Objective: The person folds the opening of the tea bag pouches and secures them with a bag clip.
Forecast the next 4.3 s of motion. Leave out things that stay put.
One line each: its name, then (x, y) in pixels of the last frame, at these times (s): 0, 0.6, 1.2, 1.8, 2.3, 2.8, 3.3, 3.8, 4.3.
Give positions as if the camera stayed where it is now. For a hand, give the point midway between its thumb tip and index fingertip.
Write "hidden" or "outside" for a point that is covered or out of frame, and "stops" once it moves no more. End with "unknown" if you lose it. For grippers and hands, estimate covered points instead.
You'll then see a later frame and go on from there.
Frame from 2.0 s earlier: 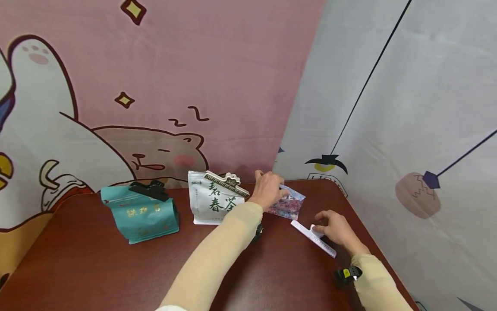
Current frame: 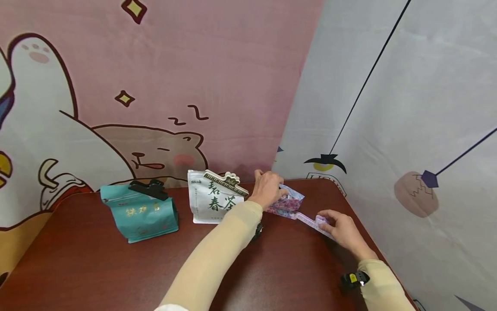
long lilac bag clip: (317, 225) (318, 211) (317, 201) (313, 196) (306, 195) (301, 194) (298, 193) (296, 192) (291, 190)
right hand: (325, 221) (329, 208) (328, 199) (325, 195) (319, 194) (314, 192) (311, 190) (308, 190) (304, 189)

